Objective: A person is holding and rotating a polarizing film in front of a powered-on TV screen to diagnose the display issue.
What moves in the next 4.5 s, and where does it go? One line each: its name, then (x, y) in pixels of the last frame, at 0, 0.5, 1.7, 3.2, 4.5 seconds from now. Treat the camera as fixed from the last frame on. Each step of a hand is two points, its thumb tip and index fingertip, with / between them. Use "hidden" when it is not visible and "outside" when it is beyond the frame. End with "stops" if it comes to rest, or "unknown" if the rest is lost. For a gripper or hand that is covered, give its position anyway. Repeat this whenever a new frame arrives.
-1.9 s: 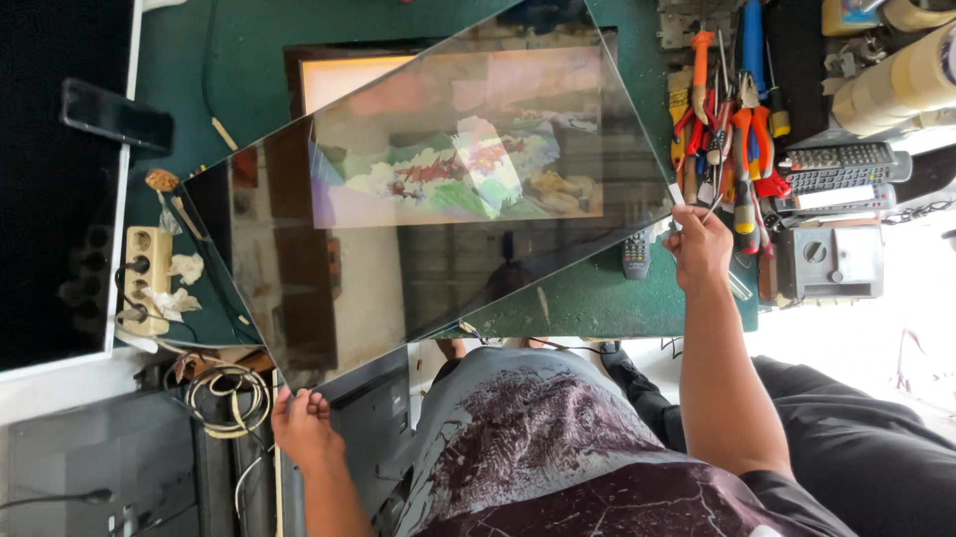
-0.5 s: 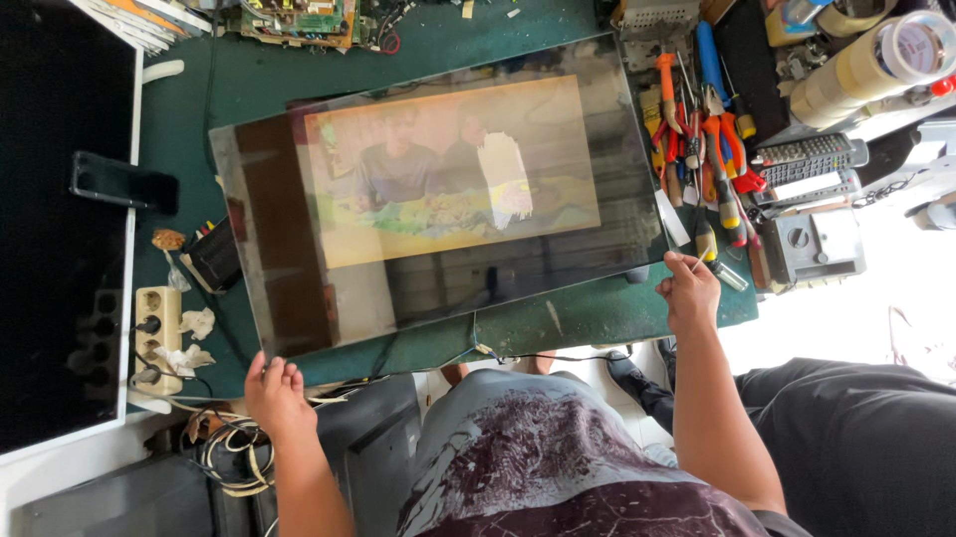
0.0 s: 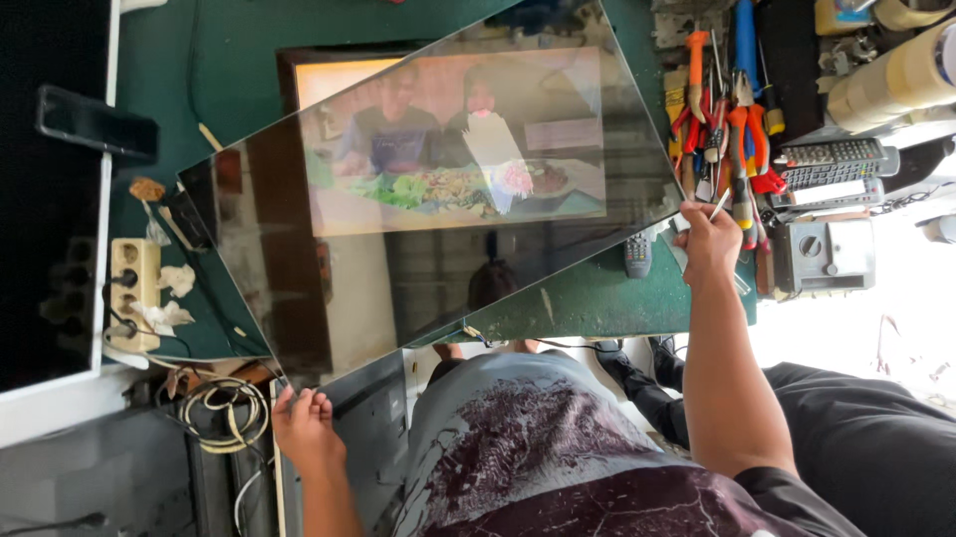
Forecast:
large tinted polarizing film sheet: (435, 186) (448, 192) stops
small thin metal tool: (719, 206) (730, 178) (646, 267) (640, 224) (612, 113)
left hand: (305, 395)/(289, 391) (344, 420)/(329, 417) (351, 375)/(346, 366) (345, 393)/(318, 381) (352, 412)/(316, 411)
right hand: (686, 207)/(686, 210) (696, 181)/(699, 185) (619, 263)/(615, 269) (629, 216)/(621, 206) (623, 119)/(608, 92)

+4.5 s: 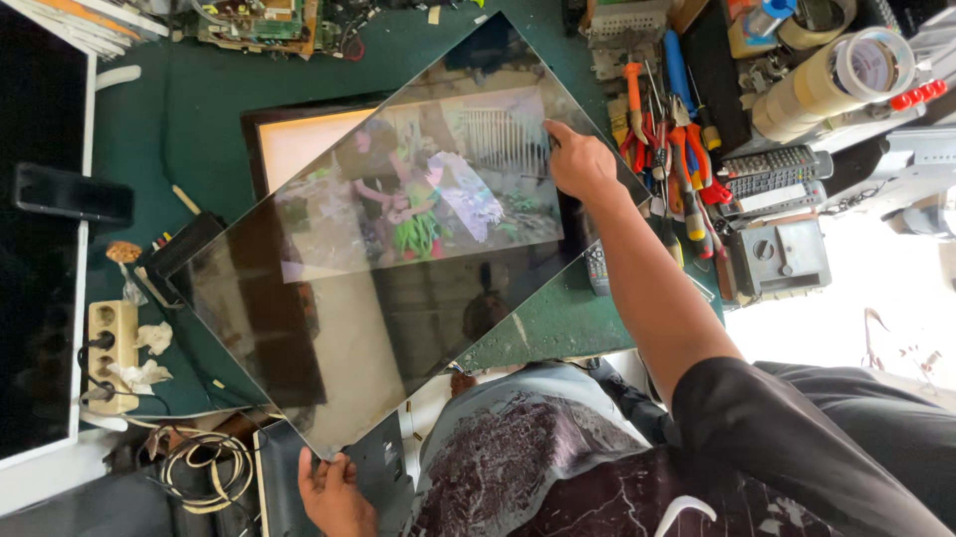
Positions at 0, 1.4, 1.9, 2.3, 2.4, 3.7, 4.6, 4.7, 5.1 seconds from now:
small thin metal tool: (553, 142) hidden (556, 157) (539, 149) (537, 145) (531, 169) (564, 159) (571, 157) (554, 163)
right hand: (563, 146)/(548, 123) (540, 182)/(518, 151) (560, 171)/(561, 134) (543, 161)/(542, 122) (541, 158)/(541, 119) (533, 181)/(531, 145) (571, 171)/(568, 138) (577, 168)/(575, 135) (559, 175)/(556, 141)

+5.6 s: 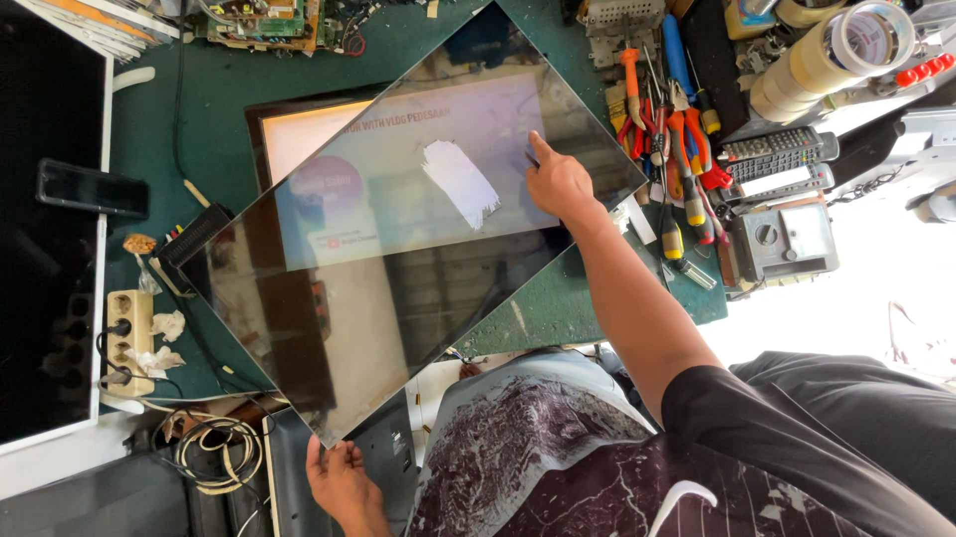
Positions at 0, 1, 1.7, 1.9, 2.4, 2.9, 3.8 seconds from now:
large tinted polarizing film sheet: (414, 222) (414, 222) (411, 222) (411, 223) (410, 223) (407, 223) (401, 205)
small thin metal tool: (533, 160) (564, 177) (622, 152) (651, 153) (653, 165) (645, 148) (652, 213)
left hand: (340, 445)/(314, 440) (341, 446)/(316, 439) (339, 443)/(319, 439) (341, 442)/(322, 438) (342, 441)/(321, 435) (348, 443)/(329, 439) (266, 388)/(249, 380)
right hand: (535, 167)/(537, 132) (565, 182)/(571, 150) (609, 164)/(620, 143) (636, 160)/(646, 159) (639, 167)/(631, 171) (628, 149)/(630, 158) (633, 210)/(636, 215)

